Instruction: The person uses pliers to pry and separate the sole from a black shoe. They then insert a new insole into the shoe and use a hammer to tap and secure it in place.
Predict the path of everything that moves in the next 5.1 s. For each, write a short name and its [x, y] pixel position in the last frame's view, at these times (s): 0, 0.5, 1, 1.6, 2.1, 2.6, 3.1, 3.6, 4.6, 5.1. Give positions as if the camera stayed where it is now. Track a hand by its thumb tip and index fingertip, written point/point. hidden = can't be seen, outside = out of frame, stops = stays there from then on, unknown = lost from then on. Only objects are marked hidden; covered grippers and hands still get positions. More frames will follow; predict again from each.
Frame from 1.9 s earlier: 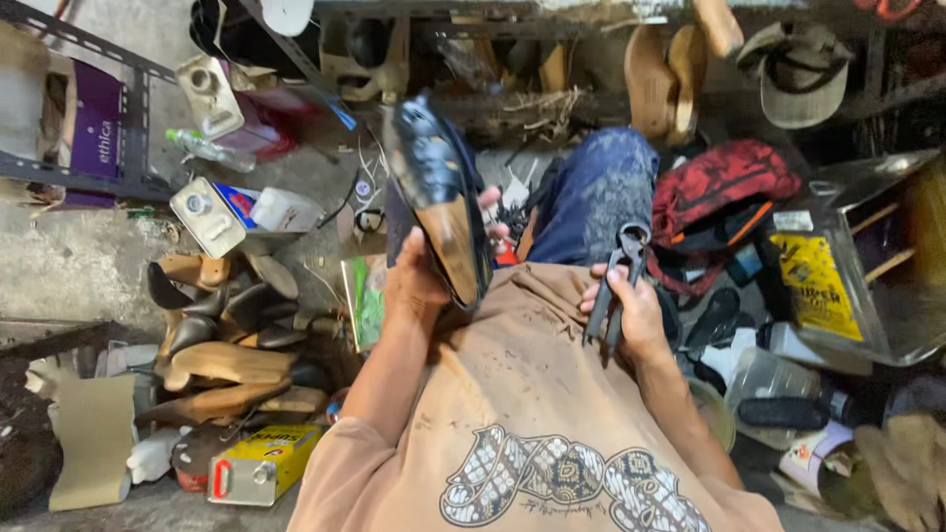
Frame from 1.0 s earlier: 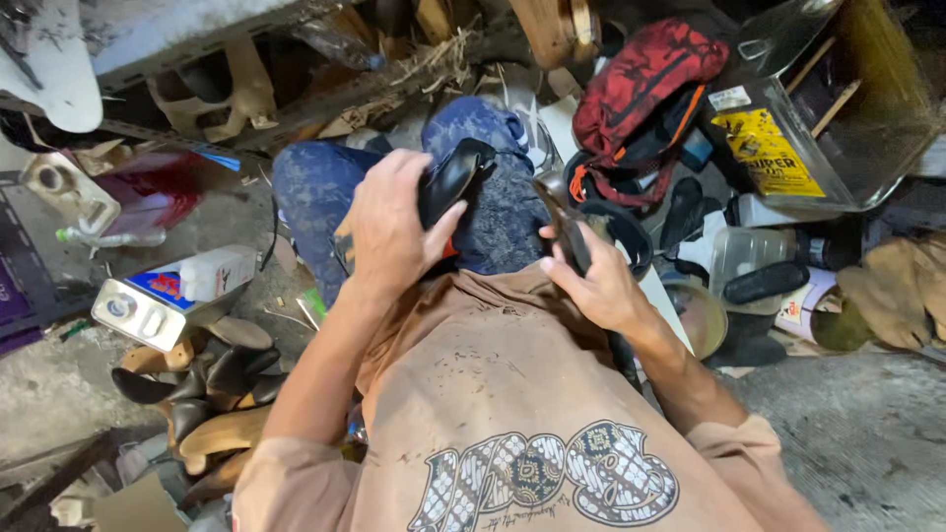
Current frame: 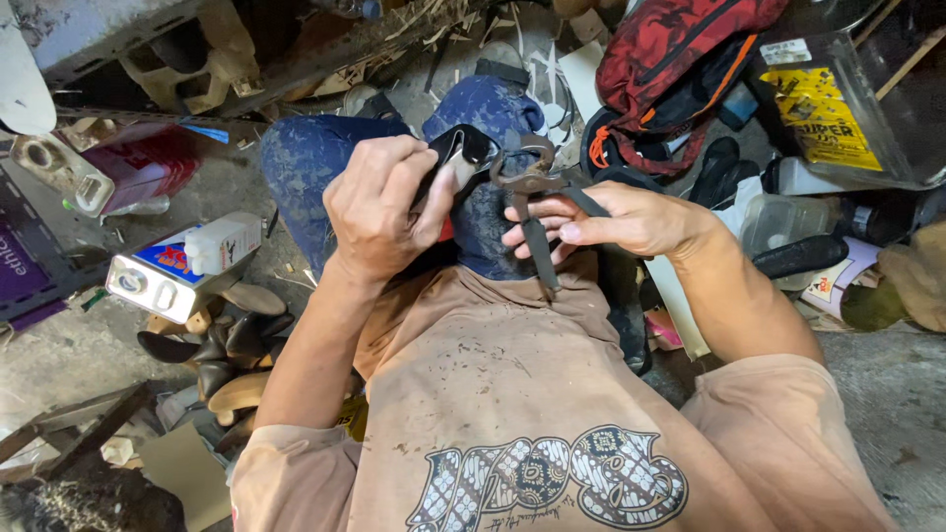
black shoe on wooden last: [443, 166] [452, 167] [406, 223] [423, 193] [418, 214] [439, 169] [446, 164] [449, 176] [453, 157] [362, 204]
metal pincer pliers: [538, 199] [544, 182] [566, 229] [540, 203] [551, 230] [538, 203] [532, 203] [536, 210] [541, 178] [584, 202]
left hand: [453, 168]/[436, 164] [450, 177]/[448, 174] [484, 226]/[475, 174] [470, 207]/[466, 151] [482, 215]/[476, 159] [478, 190]/[479, 129] [478, 188]/[483, 125] [490, 172]/[492, 138] [479, 179]/[472, 109] [334, 234]/[370, 172]
right hand: [563, 242]/[511, 227] [558, 218]/[564, 246] [584, 267]/[569, 247] [550, 231]/[529, 213] [562, 262]/[552, 240] [544, 244]/[548, 235] [538, 236]/[534, 211] [541, 237]/[544, 229] [551, 219]/[585, 151] [558, 222]/[552, 202]

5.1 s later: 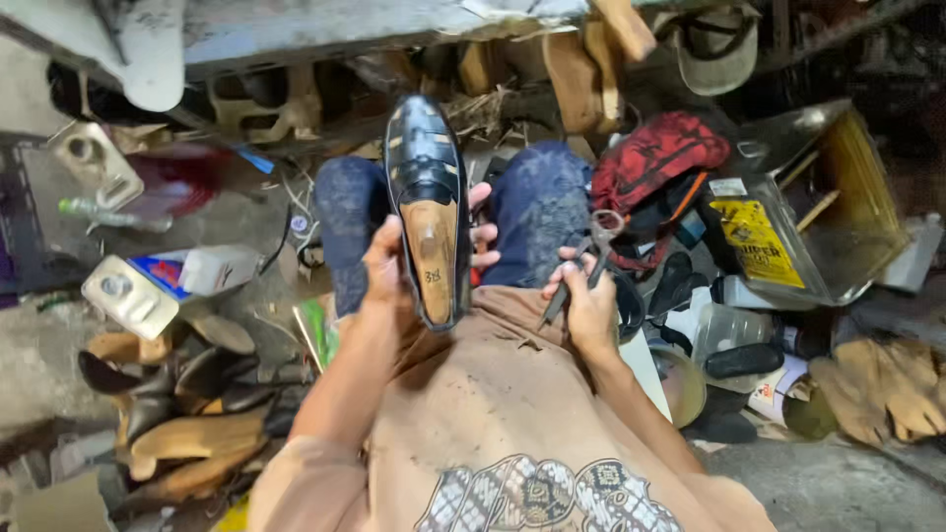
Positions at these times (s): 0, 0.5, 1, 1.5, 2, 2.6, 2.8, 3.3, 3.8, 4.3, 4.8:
black shoe on wooden last: [429, 210] [433, 234] [432, 228] [443, 243] [444, 242] [444, 242] [444, 242] [446, 255] [449, 261] [443, 256] [443, 251]
metal pincer pliers: [588, 259] [601, 248] [602, 249] [599, 245] [601, 245] [603, 247] [602, 247] [603, 247] [587, 248] [493, 199] [515, 195]
left hand: [400, 229]/[441, 187] [414, 267]/[451, 202] [402, 279]/[452, 207] [397, 219]/[451, 198] [388, 219]/[450, 200] [379, 219]/[462, 195] [380, 220]/[462, 194] [383, 228]/[463, 206] [384, 233]/[476, 231] [388, 236]/[463, 223] [381, 225]/[459, 205]
right hand: [566, 272]/[560, 257] [579, 259]/[576, 250] [580, 259]/[576, 249] [576, 256]/[572, 247] [578, 256]/[574, 247] [581, 255]/[577, 248] [582, 255]/[577, 248] [581, 257]/[578, 248] [559, 262]/[558, 250] [477, 232]/[472, 221] [488, 233]/[484, 213]

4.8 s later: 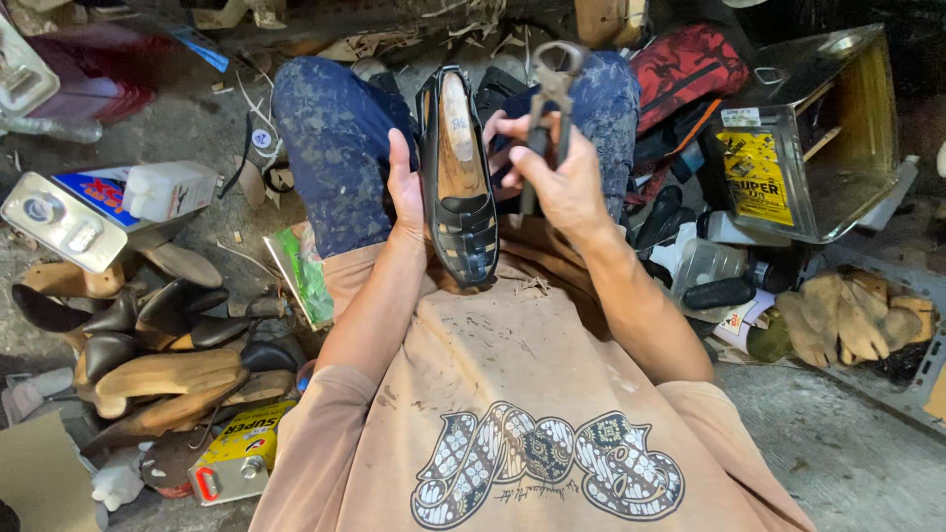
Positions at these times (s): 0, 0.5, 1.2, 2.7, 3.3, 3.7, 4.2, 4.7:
black shoe on wooden last: [458, 177] [442, 199] [456, 160] [456, 182] [487, 144] [557, 167] [494, 166] [473, 167]
metal pincer pliers: [550, 111] [588, 106] [651, 121] [641, 117] [575, 173] [617, 217] [626, 170] hidden
left hand: [386, 143]/[479, 122] [392, 154]/[484, 154] [386, 133]/[476, 108] [388, 179]/[498, 149] [494, 124]/[465, 88] [555, 188]/[557, 115] [506, 149]/[488, 86] [482, 188]/[430, 131]
right hand: [515, 157]/[511, 132] [546, 151]/[541, 128] [623, 130]/[623, 119] [617, 131]/[614, 117] [578, 221]/[563, 214] [621, 251]/[578, 237] [615, 197]/[613, 208] unknown

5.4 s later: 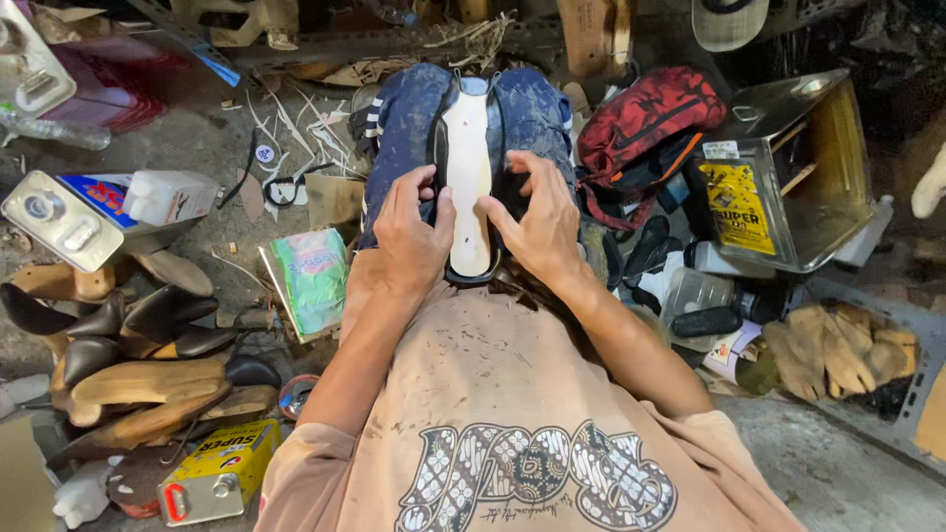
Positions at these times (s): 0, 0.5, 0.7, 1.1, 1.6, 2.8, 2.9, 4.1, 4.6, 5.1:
black shoe on wooden last: [469, 180] [471, 179] [472, 180] [470, 176] [474, 166] [394, 159] [391, 164] [384, 164] [346, 147] [430, 173]
metal pincer pliers: hidden hidden hidden hidden hidden [537, 306] [530, 309] [524, 325] [531, 240] [528, 294]
left hand: [442, 192]/[433, 174] [436, 200]/[436, 179] [444, 201]/[428, 169] [436, 176]/[435, 170] [484, 180]/[435, 122] [331, 152]/[358, 110] [325, 156]/[348, 110] [351, 173]/[320, 97] [278, 145]/[296, 110] [451, 182]/[372, 122]
right hand: [481, 204]/[511, 160] [513, 190]/[506, 161] [505, 191]/[514, 160] [510, 171]/[514, 175] [517, 205]/[524, 196] [563, 361]/[561, 352] [557, 364]/[551, 354] [545, 357]/[520, 351] [551, 283]/[543, 276] [545, 295]/[542, 279]

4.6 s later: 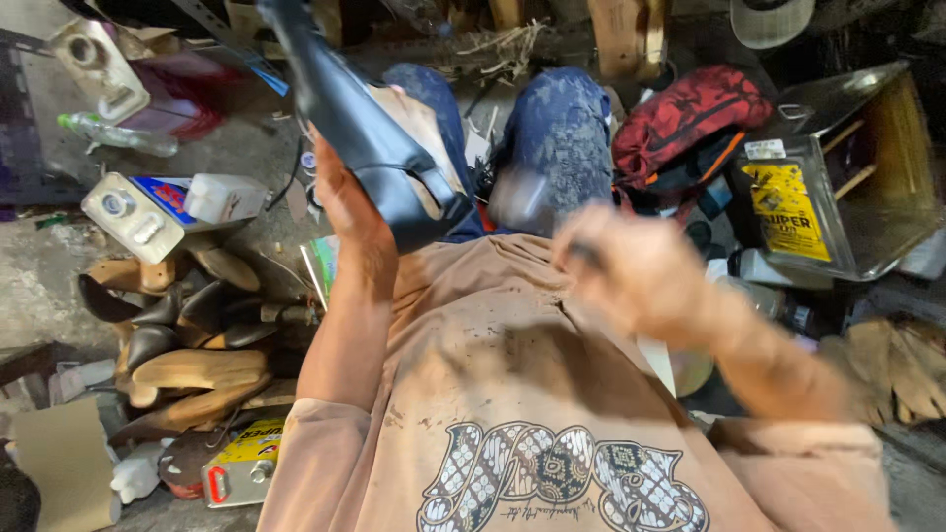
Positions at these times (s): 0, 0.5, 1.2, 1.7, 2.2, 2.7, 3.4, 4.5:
black shoe on wooden last: [377, 140] [455, 165] [496, 168] [495, 168] [488, 164] [490, 161] [490, 134] [489, 159]
metal pincer pliers: [550, 225] [551, 287] [562, 274] stops
left hand: [315, 138]/[333, 107] [474, 173]/[401, 118] [460, 165]/[456, 163] [487, 169]/[450, 117] [439, 158]/[436, 151] [437, 137]/[441, 145] [502, 115]/[489, 77] [502, 130]/[491, 130]
right hand: [567, 263]/[559, 256] [567, 286]/[565, 271] [532, 152]/[533, 154] [521, 140]/[534, 141] [554, 135]/[556, 135] [508, 131]/[539, 87] [514, 79]/[509, 69] [529, 133]/[529, 81]

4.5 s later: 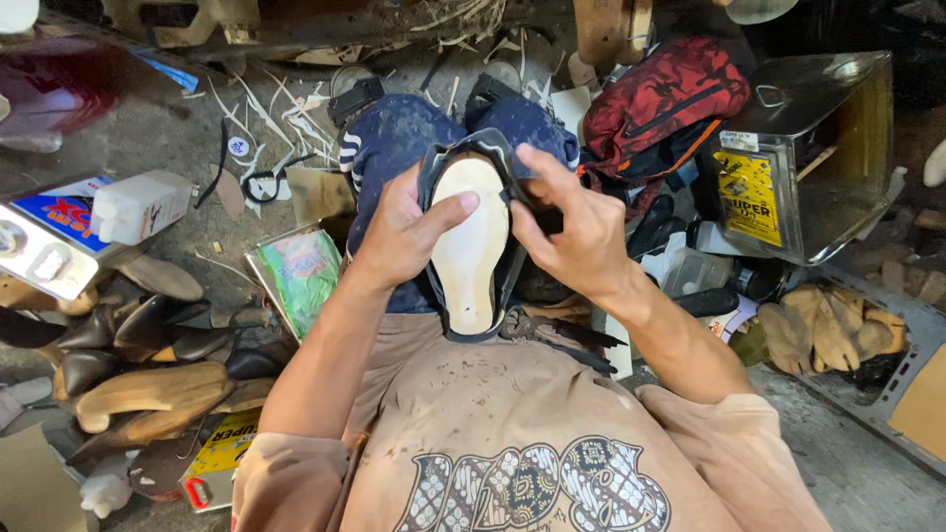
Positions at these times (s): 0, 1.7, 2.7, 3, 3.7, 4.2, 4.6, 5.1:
black shoe on wooden last: [471, 236] [441, 218] [441, 230] [457, 229] [465, 230] [475, 231] [483, 236] [479, 226]
left hand: [486, 205]/[472, 199] [440, 170]/[445, 157] [449, 175]/[441, 168] [464, 182]/[459, 173] [476, 183]/[467, 172] [484, 180]/[474, 176] [432, 135]/[493, 142] [400, 133]/[495, 133]
right hand: [516, 206]/[519, 157] outside [471, 171]/[489, 160] [466, 230]/[480, 213] [527, 245]/[519, 228] [525, 289]/[526, 262] [492, 257]/[482, 203] [485, 309]/[480, 296]

